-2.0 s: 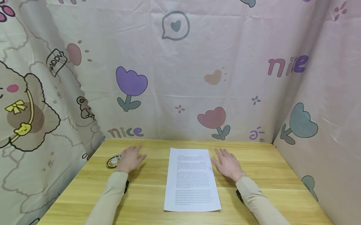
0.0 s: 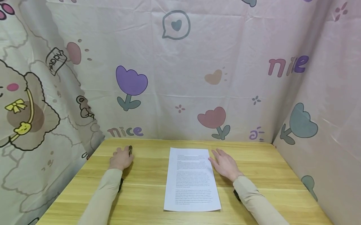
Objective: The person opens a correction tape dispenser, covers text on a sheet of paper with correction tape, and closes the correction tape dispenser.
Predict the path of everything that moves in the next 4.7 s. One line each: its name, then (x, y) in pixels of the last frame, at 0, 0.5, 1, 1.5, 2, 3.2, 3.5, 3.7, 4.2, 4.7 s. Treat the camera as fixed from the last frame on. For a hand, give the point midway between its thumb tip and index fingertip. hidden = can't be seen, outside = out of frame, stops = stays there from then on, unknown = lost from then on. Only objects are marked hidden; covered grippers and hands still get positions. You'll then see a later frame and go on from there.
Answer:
correction tape dispenser: (128, 155) (145, 152) (160, 154) (166, 156) (180, 159) (194, 155) (194, 153) (195, 154) (196, 157) (194, 161)
small dark dispenser cap: (130, 148) (146, 145) (160, 144) (164, 143) (171, 148) (180, 154) (175, 153) (171, 153) (151, 155) (149, 155)
left hand: (125, 152) (143, 147) (161, 147) (164, 143) (174, 151) (181, 156) (176, 155) (172, 156) (150, 159) (144, 160)
right hand: (208, 156) (206, 156) (203, 161) (197, 162) (188, 160) (189, 155) (190, 154) (191, 154) (191, 158) (189, 165)

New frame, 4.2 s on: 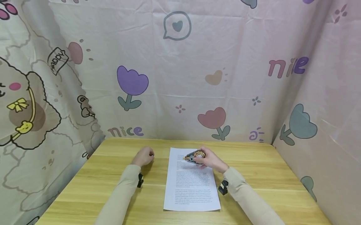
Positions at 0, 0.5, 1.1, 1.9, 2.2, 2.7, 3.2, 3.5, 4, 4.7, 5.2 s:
correction tape dispenser: (196, 157) (194, 161) (193, 164) (193, 163) (193, 163) (193, 162) (193, 162) (192, 164) (191, 164) stops
left hand: (150, 159) (144, 159) (144, 159) (162, 158) (169, 163) (174, 174) stops
right hand: (191, 158) (189, 165) (188, 168) (187, 168) (187, 168) (187, 168) (187, 167) (187, 169) stops

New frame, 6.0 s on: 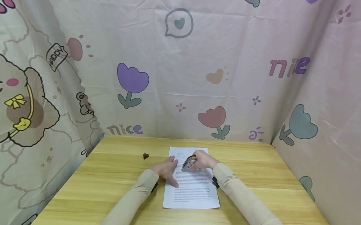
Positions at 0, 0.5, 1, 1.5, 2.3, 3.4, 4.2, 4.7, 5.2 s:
correction tape dispenser: (190, 162) (191, 162) (192, 162) (193, 162) (194, 163) (196, 163) (198, 163) stops
right hand: (187, 168) (188, 169) (190, 169) (191, 169) (193, 169) (193, 169) (196, 169) (198, 169) (199, 169)

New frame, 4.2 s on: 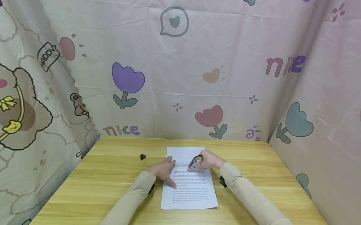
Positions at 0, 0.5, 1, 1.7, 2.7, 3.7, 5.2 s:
correction tape dispenser: (196, 162) (197, 163) (199, 163) (200, 162) (202, 163) (203, 163) (207, 163)
right hand: (194, 169) (195, 169) (197, 169) (198, 169) (201, 169) (202, 169) (205, 170)

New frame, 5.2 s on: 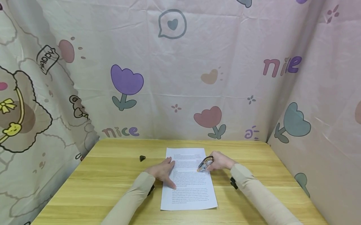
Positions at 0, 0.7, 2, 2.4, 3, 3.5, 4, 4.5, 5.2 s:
correction tape dispenser: (206, 164) (206, 163) (200, 156) (198, 157) (197, 156) (197, 154) (196, 154) (194, 154) (192, 154)
small dark dispenser cap: (142, 158) (142, 158) hidden hidden (146, 156) (153, 153) (162, 152) (171, 152) (177, 153)
left hand: (171, 175) (171, 176) (151, 162) (140, 161) (140, 160) (152, 158) (163, 158) (173, 157) (179, 157)
right hand: (204, 170) (204, 170) (196, 163) (193, 163) (192, 162) (190, 160) (190, 158) (188, 157) (186, 157)

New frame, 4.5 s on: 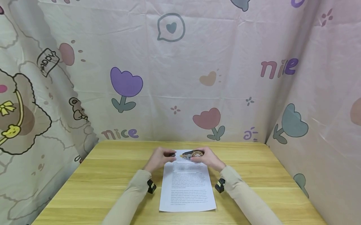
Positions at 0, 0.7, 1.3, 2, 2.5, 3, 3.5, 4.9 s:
correction tape dispenser: (193, 155) (192, 155) (191, 155) (189, 159) (183, 159) (172, 157) (155, 154) (128, 162)
small dark dispenser cap: (170, 154) (176, 154) (177, 154) (176, 154) (177, 151) (173, 146) (157, 142) (130, 155)
left hand: (173, 158) (178, 159) (179, 159) (178, 159) (179, 157) (171, 149) (154, 147) (125, 160)
right hand: (187, 158) (185, 158) (185, 158) (182, 162) (180, 165) (182, 163) (186, 161) (193, 161)

